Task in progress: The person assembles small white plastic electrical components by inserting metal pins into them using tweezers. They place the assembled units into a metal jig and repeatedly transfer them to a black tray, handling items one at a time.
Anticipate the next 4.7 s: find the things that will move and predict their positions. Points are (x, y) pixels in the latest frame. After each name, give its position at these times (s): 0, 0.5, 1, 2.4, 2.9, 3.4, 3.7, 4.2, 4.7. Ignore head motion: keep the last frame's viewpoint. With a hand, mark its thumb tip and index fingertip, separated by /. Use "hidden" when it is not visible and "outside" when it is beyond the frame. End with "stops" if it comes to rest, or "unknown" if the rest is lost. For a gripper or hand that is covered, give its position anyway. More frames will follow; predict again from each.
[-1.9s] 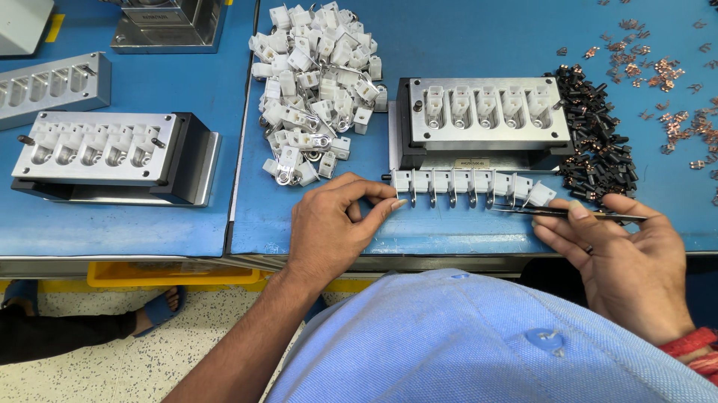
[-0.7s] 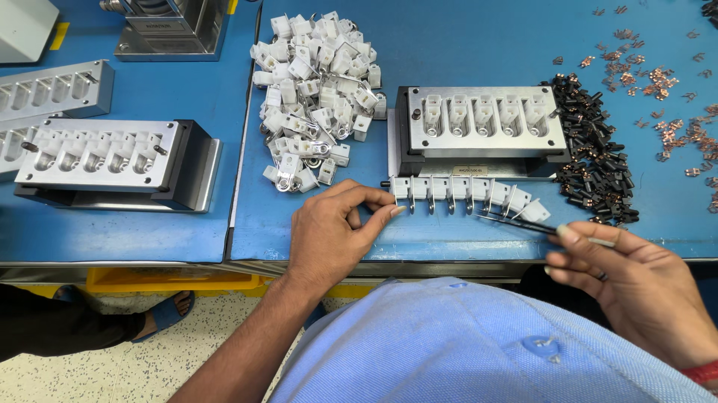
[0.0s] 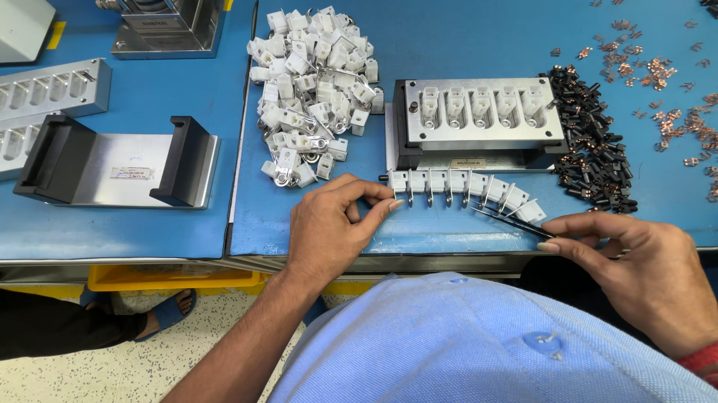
black metal tweezers: (532, 229) (519, 235) (515, 233) (496, 112) (568, 49) outside (592, 183) (507, 235) (532, 236)
white plastic component: (398, 181) (391, 186) (391, 184) outside (336, 0) (373, 17) (400, 28) (371, 192) (371, 197)
white plastic component: (417, 181) (410, 180) (410, 181) outside (383, 15) (419, 32) (441, 42) (392, 185) (389, 179)
white plastic component: (438, 181) (429, 179) (431, 180) (382, 2) (420, 19) (457, 36) (478, 45) (407, 185) (410, 184)
white plastic component: (458, 181) (449, 182) (451, 181) (415, 11) (453, 29) (490, 46) (512, 55) (426, 187) (430, 185)
white plastic component: (478, 184) (469, 186) (470, 186) (444, 26) (486, 46) (524, 64) (544, 74) (449, 194) (456, 193)
white plastic component: (497, 190) (488, 194) (489, 193) (470, 46) (512, 66) (551, 85) (573, 95) (471, 197) (478, 198)
white plastic component: (516, 198) (506, 206) (507, 204) (490, 65) (535, 86) (575, 105) (596, 116) (492, 200) (498, 205)
white plastic component: (531, 212) (519, 220) (521, 219) (506, 96) (554, 123) (594, 147) (615, 159) (517, 219) (530, 218)
left hand: (392, 209)/(387, 200) (401, 218)/(399, 211) (397, 210)/(378, 175) (297, 28)/outside unknown
right hand: (552, 245)/(553, 229) (533, 259)/(539, 239) (535, 256)/(540, 239) (518, 143)/(527, 121) outside (589, 31)/(591, 14) (594, 208)/(593, 197) (534, 256)/(529, 236) (544, 248)/(548, 232)

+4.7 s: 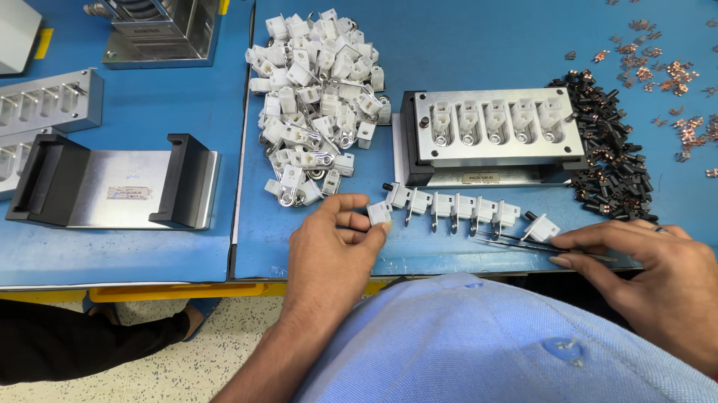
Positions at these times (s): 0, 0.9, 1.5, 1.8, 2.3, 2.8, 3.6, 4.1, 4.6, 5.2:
black metal tweezers: (544, 247) (554, 243) (559, 263) (611, 284) (584, 256) (552, 223) (567, 223) (567, 227) (558, 228) (555, 234)
five-slot metal jig plate: (497, 124) (497, 124) (497, 124) (497, 124) (497, 114) (66, 165) (72, 179) stops
five-slot metal jig plate: (11, 163) (11, 163) (11, 163) (11, 163) (11, 163) (11, 163) hidden hidden hidden (506, 124)
white plastic component: (379, 213) (363, 193) stops
white plastic component: (542, 228) (550, 231) (542, 240) (540, 242) (540, 242) (543, 226) (557, 227) (555, 228) (554, 228) (556, 234)
left hand: (386, 230)/(364, 205) (540, 266)/(568, 211) (536, 263)/(555, 233) (523, 245)/(535, 202) (496, 125)/(494, 136) (43, 182)/(66, 168) unknown
right hand: (557, 260)/(560, 243) (574, 253)/(580, 241) (576, 276)/(585, 263) (650, 305)/(650, 282) (570, 246)/(572, 223) (544, 243)/(551, 216) (562, 244)/(568, 220) (559, 245)/(561, 218) (555, 248)/(557, 216) (550, 254)/(547, 223)

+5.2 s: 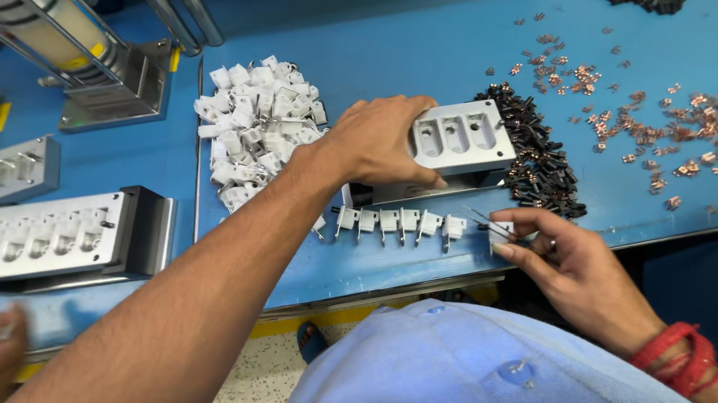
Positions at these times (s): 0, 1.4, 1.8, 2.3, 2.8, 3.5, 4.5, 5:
black metal tweezers: (507, 233) (501, 215) (484, 165) (461, 97) (459, 103) (457, 113) (504, 151) (543, 173)
white plastic component: (319, 224) (376, 140) stops
white plastic component: (348, 218) hidden hidden (347, 218) (389, 123) (404, 135) stops
white plastic component: (430, 223) (430, 223) (430, 223) (430, 223) (434, 227) (433, 128) hidden hidden
white plastic component: (454, 227) (458, 225) (484, 194) (446, 125) (443, 132) stops
white plastic component: (500, 233) (469, 125) stops
left hand: (433, 191)/(428, 117) (383, 158)/(375, 125) (372, 151)/(366, 117) (333, 241)/(343, 198) (395, 145)/(386, 112) (364, 236)/(356, 214) (464, 172)/(454, 103) (449, 177)/(453, 112)
right hand: (505, 253)/(499, 224) (466, 251)/(472, 212) (490, 215)/(498, 181) (459, 137)/(462, 94) (444, 244)/(452, 212) (445, 136)/(449, 104) (483, 159)/(490, 113) (518, 184)/(522, 155)

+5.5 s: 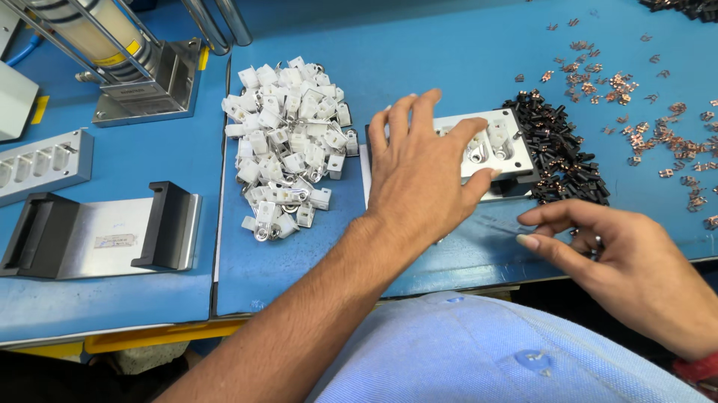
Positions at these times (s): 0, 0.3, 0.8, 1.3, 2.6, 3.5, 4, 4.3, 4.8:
black metal tweezers: (533, 233) (526, 244) (504, 204) (501, 212) (645, 241) (493, 211) (566, 208) (523, 211) (519, 214)
white plastic component: (397, 222) (397, 222) (397, 222) (414, 219) (444, 212) stops
white plastic component: (418, 222) (418, 222) (418, 222) (433, 219) (464, 210) stops
white plastic component: (436, 230) (436, 230) (436, 230) (454, 218) (485, 207) stops
white plastic component: hidden hidden (335, 163) (335, 163) (337, 186) (431, 230) (427, 227) (425, 229) (424, 233)
left hand: (487, 174)/(480, 118) (480, 151)/(456, 82) (371, 239)/(366, 222) (414, 246)/(400, 206) (357, 208)/(341, 174) (448, 242)/(448, 217) (448, 244)/(439, 220) (450, 248)/(437, 224) (430, 249)/(433, 226)
right hand: (525, 246)/(527, 226) (521, 257)/(523, 237) (516, 203)/(503, 186) (484, 222)/(477, 235) (594, 244)/(605, 233) (465, 236)/(464, 228) (534, 217)/(533, 205) (518, 216)/(518, 201) (516, 217)/(515, 204)

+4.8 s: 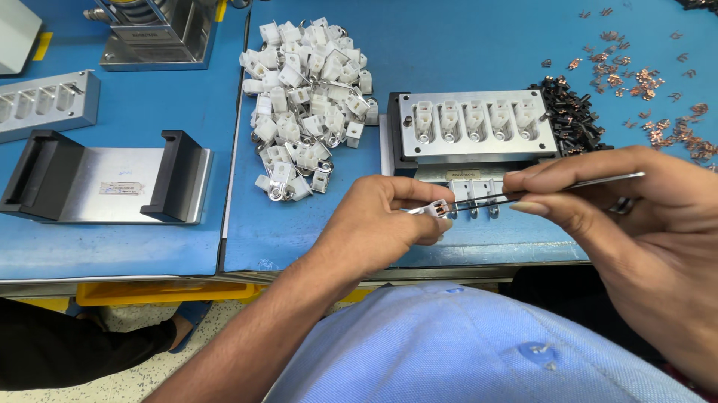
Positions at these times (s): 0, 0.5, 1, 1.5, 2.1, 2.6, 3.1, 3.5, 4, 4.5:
black metal tweezers: (544, 191) (520, 202) (591, 191) (609, 208) (672, 225) (663, 232) (651, 234) (601, 231) (540, 163) (588, 187)
white plastic component: (438, 208) (436, 216) (412, 195) (432, 193) (438, 191) stops
white plastic component: hidden hidden (280, 175) (280, 175) (280, 175) (281, 172) (259, 171) (390, 166) (469, 207) (455, 207)
left hand: (443, 225)/(446, 204) (438, 226)/(437, 201) (433, 217)/(405, 184) (428, 208)/(418, 185) (315, 201)/(286, 172) (298, 171)/(268, 161) (261, 165)/(246, 165) (380, 163)/(379, 139) (477, 170)/(491, 175) (467, 225)/(464, 199)
right hand: (541, 195)/(541, 182) (518, 207)/(512, 188) (579, 190)/(579, 177) (601, 206)/(602, 195) (634, 232)/(637, 232) (614, 243)/(638, 236) (603, 232)/(624, 245) (558, 234)/(564, 221) (506, 186)/(503, 176) (584, 187)/(572, 179)

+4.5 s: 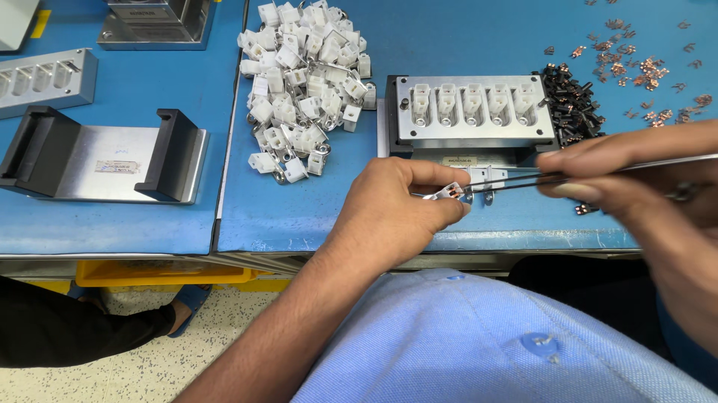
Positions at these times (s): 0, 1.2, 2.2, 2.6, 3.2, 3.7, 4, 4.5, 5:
black metal tweezers: (583, 172) (557, 199) (529, 179) (528, 186) (526, 191) (569, 221) (649, 215) (646, 173) (664, 171)
white plastic component: (455, 174) (455, 174) (436, 178) (438, 178) (440, 177) (440, 176) (440, 176) (440, 176) hidden
white plastic component: (478, 177) (478, 177) (456, 179) stops
white plastic component: (497, 177) (497, 177) (477, 178) stops
white plastic component: (434, 178) (434, 178) (495, 177) stops
white plastic component: (450, 193) (407, 179) (416, 178) (419, 177) (421, 176) (419, 176) (419, 176) (419, 176) hidden
white plastic component: hidden hidden hidden hidden (306, 138) (306, 138) (297, 132) (360, 140) (431, 158)
left hand: (461, 211)/(460, 185) (401, 201)/(375, 141) (412, 188)/(414, 176) (404, 187)/(404, 165) (406, 190)/(408, 168) (336, 145)/(281, 130) (320, 135)/(285, 128) (382, 148)/(352, 134) (449, 173)/(426, 148)
right hand: (579, 172)/(568, 165) (558, 198)/(556, 183) (503, 189)/(500, 187) (499, 193)/(504, 183) (498, 202)/(508, 180) (549, 231)/(547, 218) (603, 211)/(616, 212) (603, 174)/(616, 180) (623, 169)/(623, 181)

